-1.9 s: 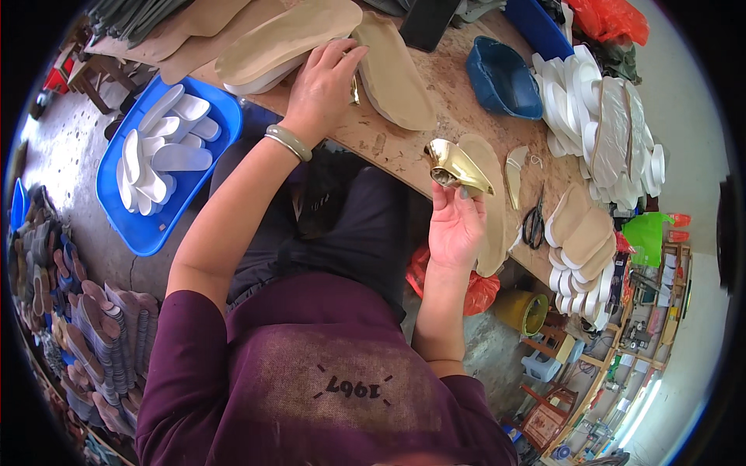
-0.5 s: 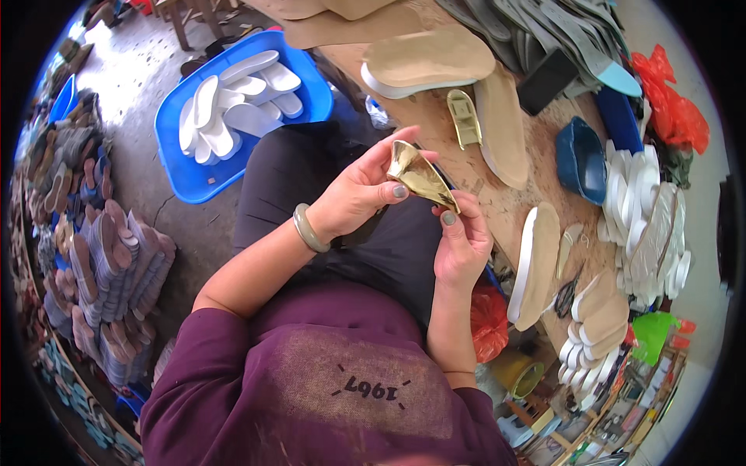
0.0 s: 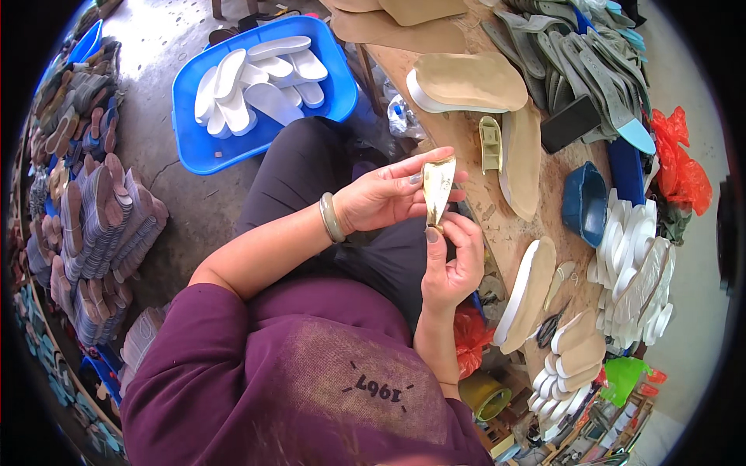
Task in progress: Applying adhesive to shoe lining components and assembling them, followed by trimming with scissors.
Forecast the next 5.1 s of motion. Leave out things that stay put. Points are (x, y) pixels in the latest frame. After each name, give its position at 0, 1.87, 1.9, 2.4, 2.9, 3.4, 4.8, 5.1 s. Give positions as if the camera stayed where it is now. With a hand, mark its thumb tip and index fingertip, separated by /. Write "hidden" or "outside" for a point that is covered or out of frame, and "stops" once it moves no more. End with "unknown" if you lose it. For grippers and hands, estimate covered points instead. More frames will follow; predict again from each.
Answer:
beige plastic heel block: (438, 186) (434, 204) (433, 204) (429, 205) (418, 202) (425, 203) (408, 182) (406, 174)
gold heel cover strip with white backing: (437, 196) (446, 214) (446, 214) (446, 217) (431, 213) (427, 217) (405, 224) (412, 207)
left hand: (417, 182)/(450, 149) (430, 192)/(429, 176) (430, 192)/(429, 176) (426, 201)/(427, 170) (411, 225)/(423, 161) (411, 227)/(435, 180) (407, 138)/(412, 161) (392, 117)/(406, 146)
right hand: (428, 228)/(440, 223) (466, 217)/(471, 206) (466, 217)/(471, 206) (442, 227)/(451, 224) (445, 243)/(449, 229) (429, 233)/(431, 224) (392, 263)/(395, 259) (422, 225)/(398, 210)

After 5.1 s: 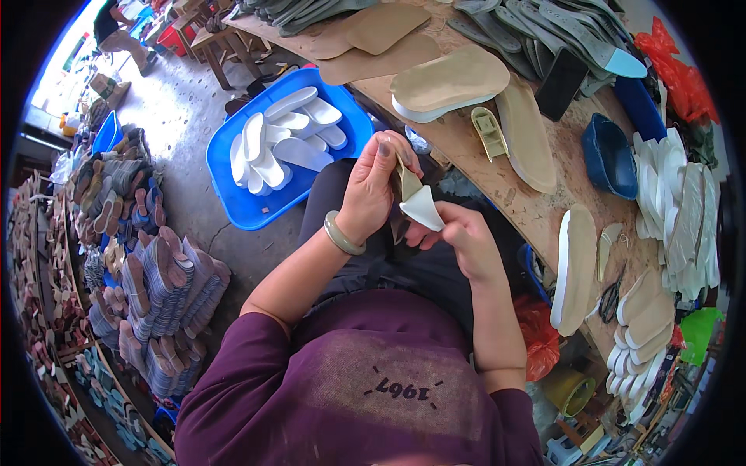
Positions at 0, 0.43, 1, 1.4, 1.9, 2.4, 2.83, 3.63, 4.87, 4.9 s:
beige plastic heel block: (408, 183) (405, 183) (374, 213) (420, 210) (420, 199) (403, 224) (412, 221) (304, 178) (272, 198) (268, 197)
gold heel cover strip with white backing: (422, 210) (414, 215) (410, 255) (457, 241) (437, 237) (414, 261) (402, 250) (306, 195) (284, 221) (282, 220)
left hand: (380, 140)/(402, 159) (416, 198)/(415, 176) (368, 191)/(389, 195) (425, 186)/(439, 198) (418, 188)/(436, 184) (421, 253)/(425, 235) (399, 206)/(405, 202) (285, 160)/(302, 167) (265, 176)/(278, 181) (262, 173)/(275, 178)
right hand: (433, 223)/(414, 217) (405, 221)/(405, 222) (424, 285)/(426, 288) (493, 272)/(467, 250) (423, 241)/(434, 239) (407, 277)/(417, 268) (405, 271)/(410, 269) (299, 215)/(321, 211) (288, 235)/(308, 231) (289, 238)/(309, 233)

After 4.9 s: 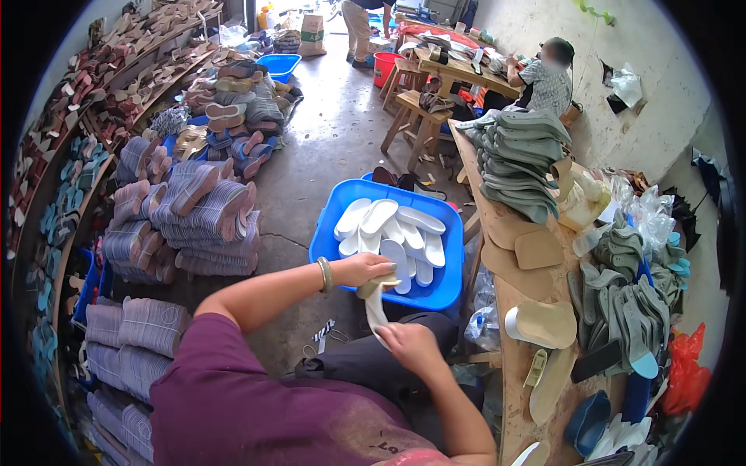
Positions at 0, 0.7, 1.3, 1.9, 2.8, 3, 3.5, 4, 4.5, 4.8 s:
beige plastic heel block: (377, 284) (370, 342) (414, 223) (491, 345) (462, 453) (462, 460) (457, 441) (485, 431) (522, 441) (523, 453)
gold heel cover strip with white backing: (375, 311) (416, 379) (447, 448) hidden hidden hidden hidden hidden hidden hidden
white sole with tan lining: (532, 456) (532, 456) (532, 456) (532, 456) (532, 456) (532, 456) (532, 456) outside outside outside
left hand: (392, 268)/(391, 277) (378, 328)/(375, 322) (397, 191)/(428, 214) (497, 334)/(508, 340) (470, 459)/(496, 435) (474, 455)/(482, 456) (452, 436)/(454, 437) (484, 430)/(482, 430) (520, 441)/(519, 443) (517, 452)/(519, 451)
right hand: (378, 331)/(387, 338) (451, 429)/(474, 425) (457, 451)/(460, 440) outside outside/(467, 463) outside/(467, 465) (487, 462)/(476, 455) outside outside outside

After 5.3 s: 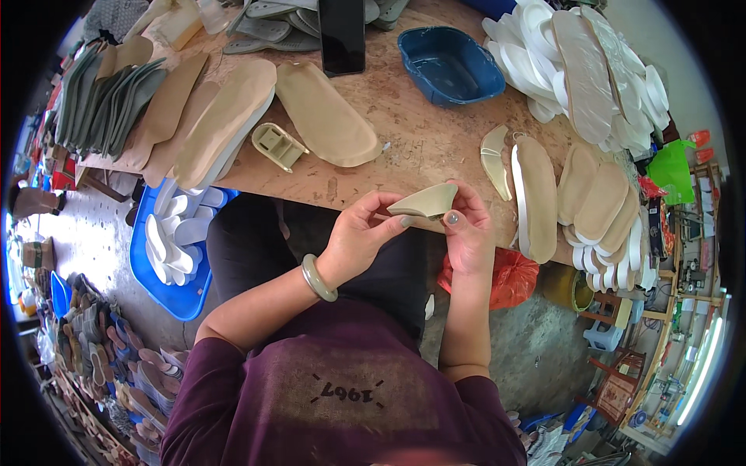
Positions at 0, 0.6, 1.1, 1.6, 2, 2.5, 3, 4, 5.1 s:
beige plastic heel block: (425, 202) (436, 191) (415, 169) (433, 191) (438, 195) (410, 152) (460, 166) (282, 168) (294, 162)
gold-covered heel block: (279, 146) (279, 146) (279, 146) (279, 146) (279, 146) (279, 146) (279, 146) (258, 138) (266, 140)
tan lined sole: (326, 114) (326, 114) (326, 114) (326, 114) (326, 114) (326, 114) (326, 114) (326, 114) (416, 200)
left hand: (403, 219)/(404, 207) (359, 220)/(368, 197) (356, 178)/(369, 155) (399, 187)/(403, 185) (358, 200)/(368, 205) (280, 230)/(292, 219) (280, 192)/(276, 165) (256, 193)/(260, 166) (381, 168)/(380, 126)
right hand: (444, 214)/(450, 181) (446, 182)/(450, 162) (434, 177)/(435, 139) (454, 205)/(458, 163) (464, 195)/(462, 167) (429, 143)/(433, 120) (400, 154)/(417, 130) (302, 154)/(295, 129) (444, 206)/(443, 183)

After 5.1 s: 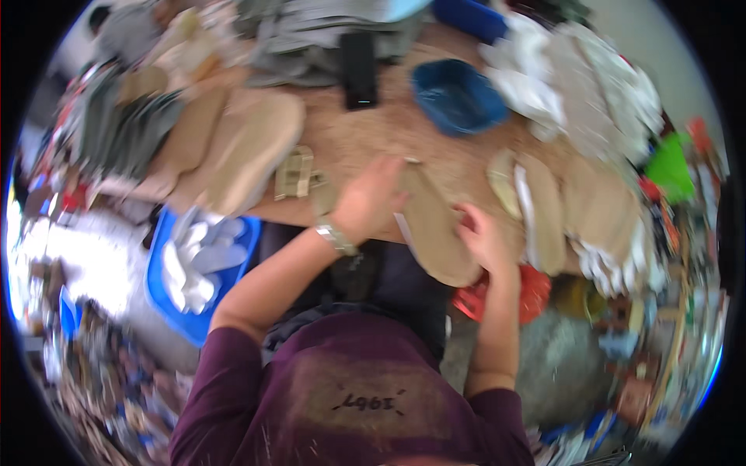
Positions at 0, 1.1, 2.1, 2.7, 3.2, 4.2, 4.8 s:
white sole with tan lining: (541, 213) (538, 200) (448, 216) (457, 236) (467, 222) (462, 220) (461, 220)
tan lined sole: (434, 225) (394, 173) (367, 163) stops
black scissors: hidden (528, 250) (541, 211) (546, 235) (540, 246) (523, 246) (509, 234)
left hand: (400, 196)/(398, 158) (412, 257)/(428, 233) (442, 280)/(469, 252) (439, 269)/(461, 262) (465, 265)/(483, 252) stops
right hand: (458, 229)/(456, 207) (536, 242)/(551, 225) (540, 223)/(548, 203) (542, 249)/(549, 228) (528, 256)/(536, 231) (514, 242)/(518, 231) (502, 238)/(504, 227)

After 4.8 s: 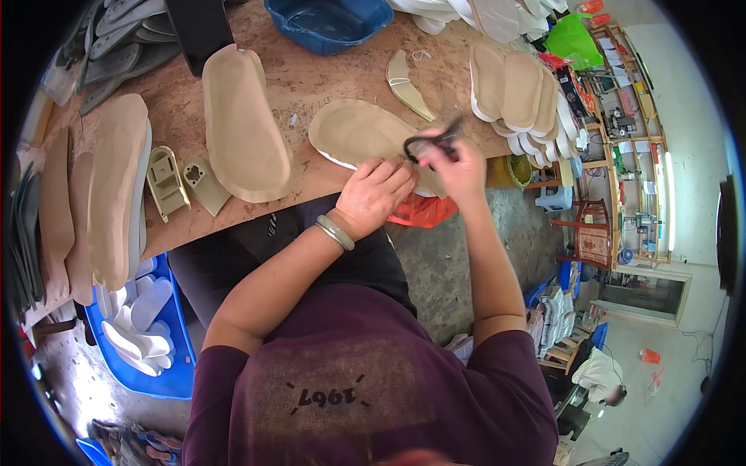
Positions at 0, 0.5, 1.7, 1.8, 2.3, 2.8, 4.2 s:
white sole with tan lining: (378, 144) (380, 145) (378, 145) (373, 144) (377, 144) (376, 144) (375, 167)
black scissors: (436, 141) (461, 117) (444, 105) (406, 146) (433, 103) (423, 92) (443, 100)
left hand: (400, 192)/(412, 175) (400, 191)/(415, 174) (402, 192)/(414, 175) (400, 195)/(414, 177) (401, 192)/(416, 175) (401, 193)/(414, 176) (417, 197)/(388, 151)
right hand: (430, 147)/(428, 136) (442, 118)/(443, 110) (420, 112)/(420, 99) (404, 136)/(395, 122) (411, 118)/(407, 105) (406, 95)/(406, 85) (424, 107)/(423, 91)

